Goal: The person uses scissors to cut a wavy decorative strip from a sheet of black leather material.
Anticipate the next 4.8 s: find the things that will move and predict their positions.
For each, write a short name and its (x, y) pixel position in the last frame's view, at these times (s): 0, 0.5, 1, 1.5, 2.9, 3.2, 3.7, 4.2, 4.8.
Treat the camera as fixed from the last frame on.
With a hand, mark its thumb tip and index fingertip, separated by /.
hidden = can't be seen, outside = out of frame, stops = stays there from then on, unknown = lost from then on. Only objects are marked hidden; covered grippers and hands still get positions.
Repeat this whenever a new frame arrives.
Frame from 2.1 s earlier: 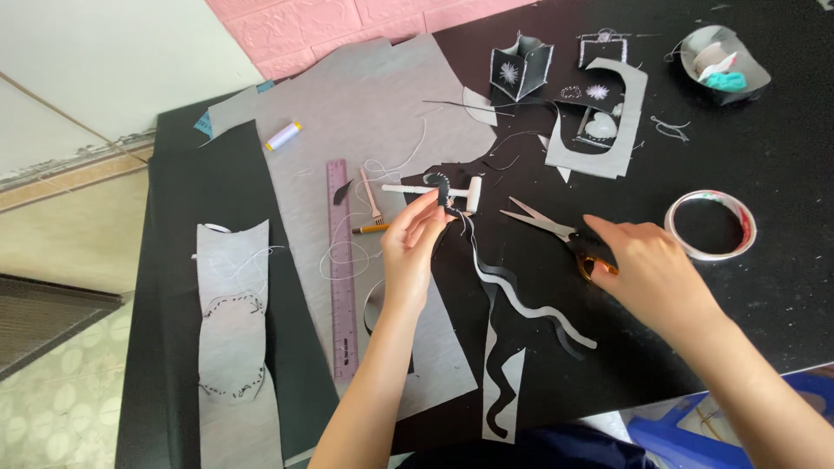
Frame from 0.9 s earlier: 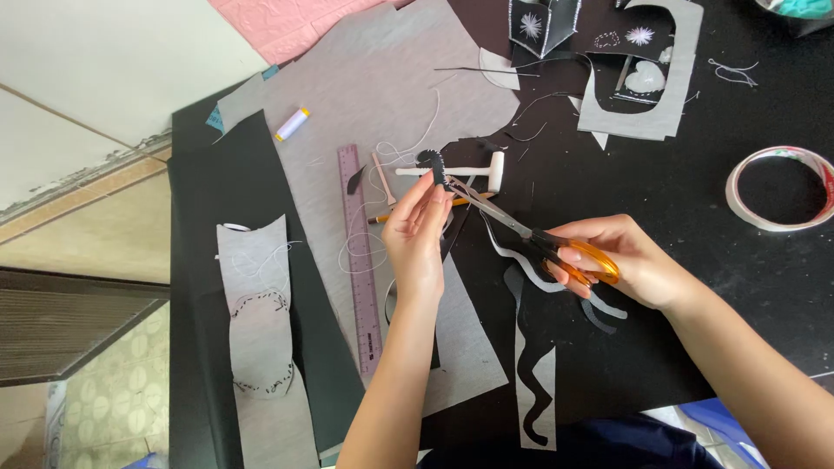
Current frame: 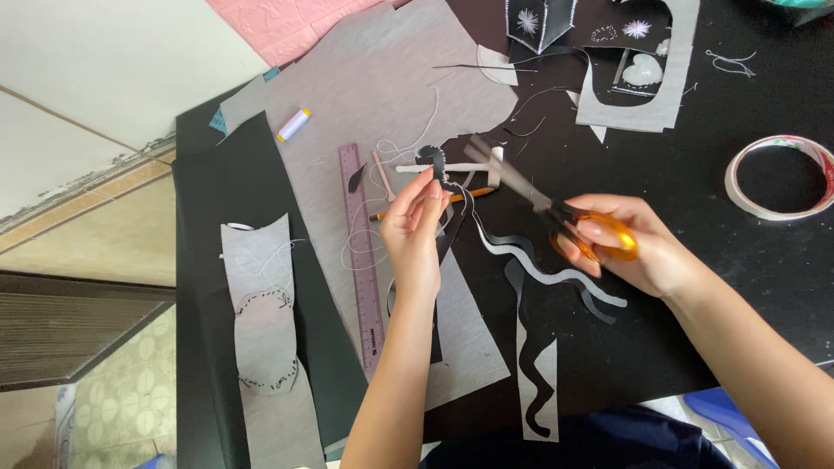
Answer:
orange-handled scissors: (550, 208) (536, 218) (566, 190) (641, 181) (622, 197) (601, 171) (540, 185) (554, 178) (569, 167)
stitched wavy black and grey leather strip: (506, 250) (502, 252) (508, 261) (531, 292) (535, 289) (524, 291) (504, 280) (507, 273) (523, 263)
left hand: (435, 191)/(431, 172) (446, 192)/(441, 172) (488, 206)/(488, 190) (538, 236)/(541, 204) (553, 236)/(540, 213) (504, 209)/(492, 198) (468, 197)/(464, 189) (490, 202)/(483, 194) (497, 204)/(493, 188)
right hand: (582, 230)/(570, 246) (564, 246)/(540, 219) (555, 242)/(552, 193) (561, 226)/(593, 185) (551, 236)/(575, 205) (534, 212)/(554, 187) (478, 234)/(500, 204) (488, 219)/(516, 194) (498, 204)/(532, 178)

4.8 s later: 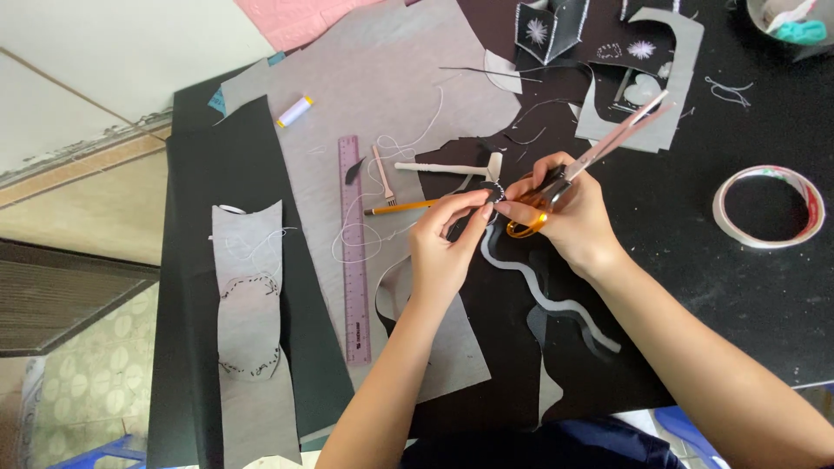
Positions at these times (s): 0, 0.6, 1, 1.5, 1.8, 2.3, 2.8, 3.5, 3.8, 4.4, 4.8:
orange-handled scissors: (567, 177) (560, 179) (542, 186) (538, 189) (534, 189) (534, 184) (534, 184) (551, 170) (550, 169) (558, 169) (552, 176)
stitched wavy black and grey leather strip: (513, 267) (520, 278) (511, 291) (520, 279) (518, 281) (536, 270) (543, 264) (498, 229) (494, 230) (496, 278) (509, 277)
left hand: (493, 207)/(490, 191) (500, 209)/(490, 198) (481, 200)/(471, 193) (479, 197)/(468, 183) (473, 201)/(462, 190) (460, 192)/(458, 187) (447, 188)/(442, 175) (402, 181)/(397, 169) (402, 181)/(396, 166) (463, 200)/(458, 186) (473, 203)/(465, 189)
right hand: (494, 207)/(529, 185) (488, 218)/(524, 190) (483, 233)/(511, 205) (482, 232)/(507, 206) (475, 232)/(499, 211) (480, 224)/(508, 208) (482, 230)/(507, 211) (493, 205)/(514, 199) (494, 206)/(517, 197) (500, 195)/(527, 187) (487, 218)/(522, 202)

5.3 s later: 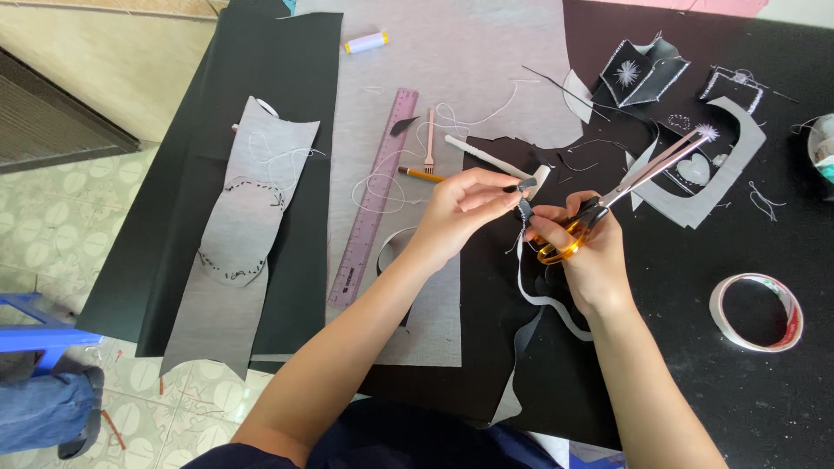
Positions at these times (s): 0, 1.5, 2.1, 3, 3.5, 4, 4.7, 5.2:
orange-handled scissors: (603, 203) (613, 213) (611, 219) (611, 216) (613, 218) (621, 215) (614, 213) (624, 214)
stitched wavy black and grey leather strip: (521, 285) (549, 266) (536, 271) (525, 273) (509, 274) (517, 269) (515, 272) (519, 277)
left hand: (520, 201)/(518, 180) (497, 168)/(509, 158) (517, 203)/(503, 159) (514, 195)/(507, 170) (485, 158)/(477, 147) (525, 212)/(517, 171) (527, 213)/(524, 186) (530, 217)/(531, 199)
right hand: (534, 216)/(568, 212) (528, 216)/(569, 219) (517, 215)/(568, 219) (521, 225)/(568, 223) (532, 243)/(564, 235) (538, 215)/(573, 214) (527, 217)/(569, 225) (540, 214)/(578, 218)

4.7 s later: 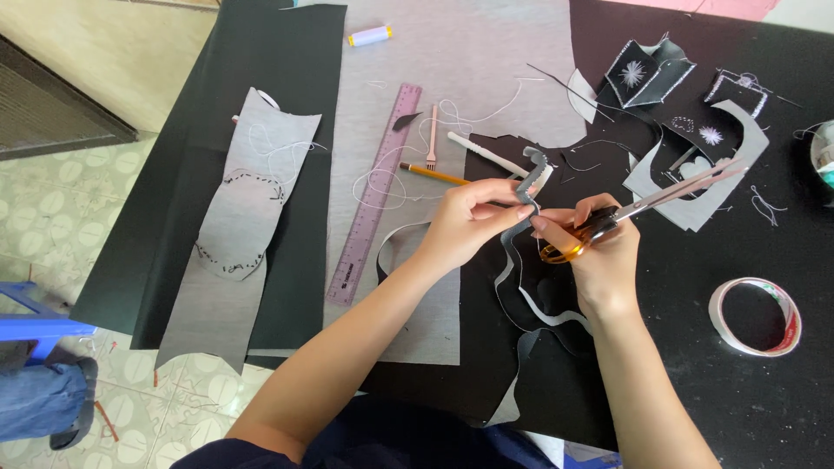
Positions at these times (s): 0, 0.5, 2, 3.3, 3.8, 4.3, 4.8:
orange-handled scissors: (618, 215) (628, 216) (617, 218) (638, 217) (647, 223) (654, 219) (614, 226)
stitched wavy black and grey leather strip: (516, 272) (519, 277) (517, 255) (506, 262) (486, 266) stops
left hand: (529, 212)/(527, 186) (532, 217)/(534, 199) (501, 172)/(496, 157) (506, 175)/(504, 158) (506, 204)/(510, 189) (505, 194)/(515, 186) (495, 171)/(497, 159)
right hand: (530, 217)/(572, 226) (542, 214)/(581, 219) (525, 231)/(560, 231) (550, 211)/(585, 216) (554, 206)/(592, 214) (563, 199)/(599, 208) (523, 222)/(555, 221)

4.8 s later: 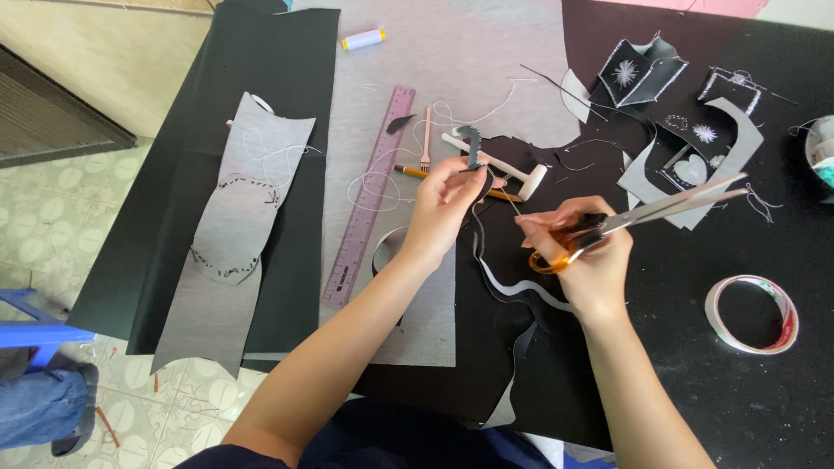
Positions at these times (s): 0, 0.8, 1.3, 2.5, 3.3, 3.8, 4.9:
orange-handled scissors: (607, 225) (602, 217) (615, 200) (589, 191) stops
stitched wavy black and grey leather strip: (486, 267) (511, 249) (512, 246) (519, 261) (546, 278) (547, 308) (536, 311)
left hand: (488, 172)/(491, 161) (497, 179)/(495, 150) (484, 169)/(480, 144) (487, 180)/(495, 168) (532, 200)/(533, 184) (526, 221)/(524, 223) (497, 229)/(494, 213)
right hand: (517, 223)/(549, 222) (524, 216)/(550, 219) (564, 209)/(597, 186) (606, 220)/(618, 199) (527, 252)/(510, 245) (556, 330)/(533, 305) (533, 279)/(522, 275)

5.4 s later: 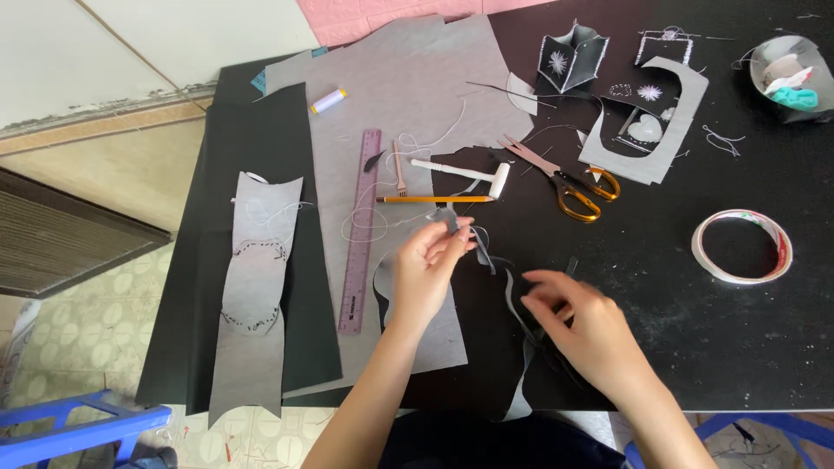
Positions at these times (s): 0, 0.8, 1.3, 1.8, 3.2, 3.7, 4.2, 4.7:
stitched wavy black and grey leather strip: (512, 297) (518, 298) (518, 291) (524, 290) (523, 300) (522, 301) (522, 302) (527, 309)
left hand: (464, 234)/(468, 224) (470, 245)/(459, 235) (492, 250)/(477, 226) (488, 239)/(493, 240) (481, 230)/(481, 227) (471, 231)/(481, 221) (468, 234)/(492, 233) (482, 240)/(486, 242)
right hand: (530, 305)/(524, 283) (509, 238)/(506, 236) (508, 235)/(505, 230) (521, 219)/(520, 214) (514, 220)/(512, 217) (507, 223)/(508, 220) (503, 226)/(503, 222) (515, 220)/(514, 217)

